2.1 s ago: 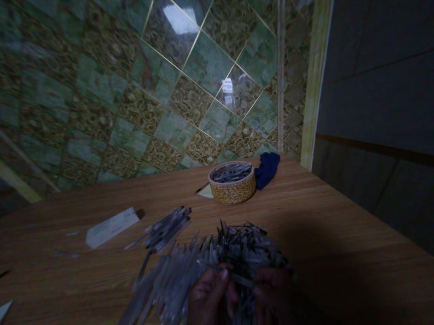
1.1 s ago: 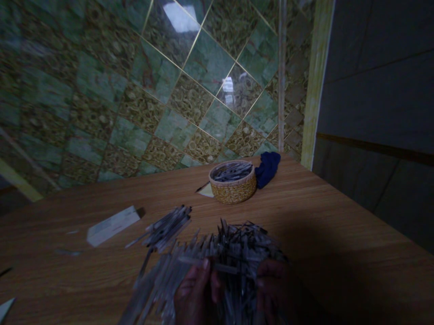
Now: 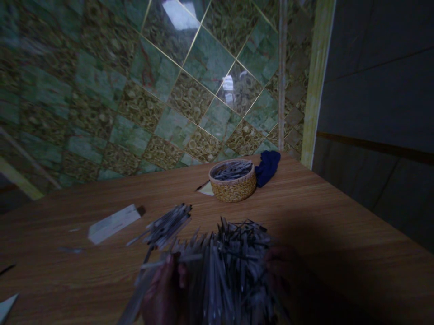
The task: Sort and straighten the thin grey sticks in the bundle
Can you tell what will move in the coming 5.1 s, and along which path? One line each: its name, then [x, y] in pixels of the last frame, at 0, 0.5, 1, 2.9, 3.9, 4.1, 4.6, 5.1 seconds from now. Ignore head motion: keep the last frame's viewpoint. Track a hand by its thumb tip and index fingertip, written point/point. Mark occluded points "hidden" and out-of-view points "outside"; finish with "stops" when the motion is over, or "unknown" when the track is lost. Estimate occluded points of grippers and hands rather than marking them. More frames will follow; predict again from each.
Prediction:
translucent grey pen barrel: [172, 261] [194, 259] [198, 259] [202, 256] [201, 257] [220, 269] [184, 259] hidden
left hand: [178, 253]/[180, 258] [202, 254]/[201, 263] [205, 254]/[207, 269] [208, 254]/[209, 256] [208, 254]/[211, 264] [221, 261]/[219, 286] [196, 259]/[187, 284] [187, 273]/[183, 290]

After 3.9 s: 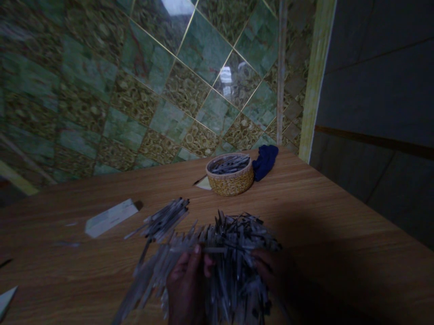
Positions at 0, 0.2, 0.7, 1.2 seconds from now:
translucent grey pen barrel: [197, 249] [215, 261] [180, 251] hidden
left hand: [203, 247]/[207, 255] [216, 252]/[215, 276] [192, 251]/[183, 275] [184, 265]/[180, 281]
right hand: [256, 262]/[250, 261] [255, 260]/[251, 263] [257, 263]/[251, 267] [257, 267]/[252, 270]

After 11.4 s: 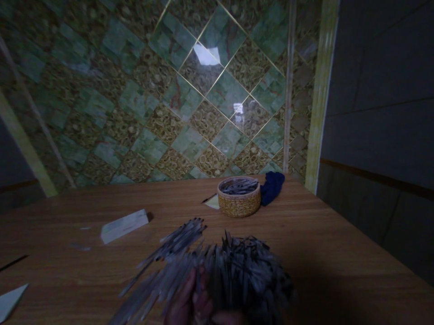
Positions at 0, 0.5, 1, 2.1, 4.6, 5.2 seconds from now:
translucent grey pen barrel: hidden hidden [209, 281] [244, 279] [273, 303] [274, 304]

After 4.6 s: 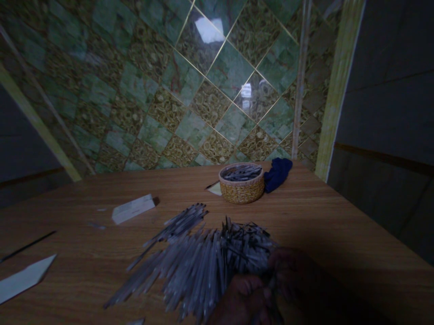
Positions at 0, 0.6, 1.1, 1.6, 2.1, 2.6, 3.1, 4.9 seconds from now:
translucent grey pen barrel: [264, 292] [266, 292] [267, 295] [264, 297] [264, 297] [209, 255] hidden hidden
thin dark pen refill: hidden hidden hidden hidden [278, 263] [283, 227] hidden hidden
left hand: [271, 287]/[268, 308] [272, 288]/[269, 310] [272, 288]/[270, 309] [270, 283]/[271, 308] [270, 284]/[270, 309] [222, 250]/[221, 258] [213, 255]/[214, 259] [216, 256]/[219, 261]

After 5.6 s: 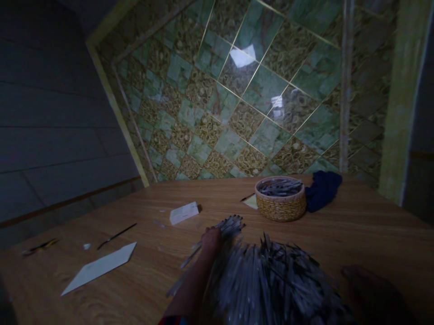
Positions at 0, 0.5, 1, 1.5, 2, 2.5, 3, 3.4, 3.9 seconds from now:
translucent grey pen: [218, 232] [234, 221] [301, 269] [291, 273] [277, 286] [247, 278] [204, 238] [240, 275] [248, 284]
left hand: [224, 236]/[221, 234] [237, 228]/[236, 232] [309, 311]/[303, 304] [279, 264]/[278, 261] [270, 258]/[275, 258] [239, 240]/[243, 245] [196, 225]/[197, 228] [234, 245]/[239, 251] [242, 251]/[248, 257]
right hand: [352, 293]/[340, 280] [347, 284]/[337, 274] [323, 263]/[317, 269] [320, 273]/[328, 295] [287, 306]/outside [250, 284]/[250, 306] [289, 324]/outside [302, 264]/[297, 263] [259, 305]/outside

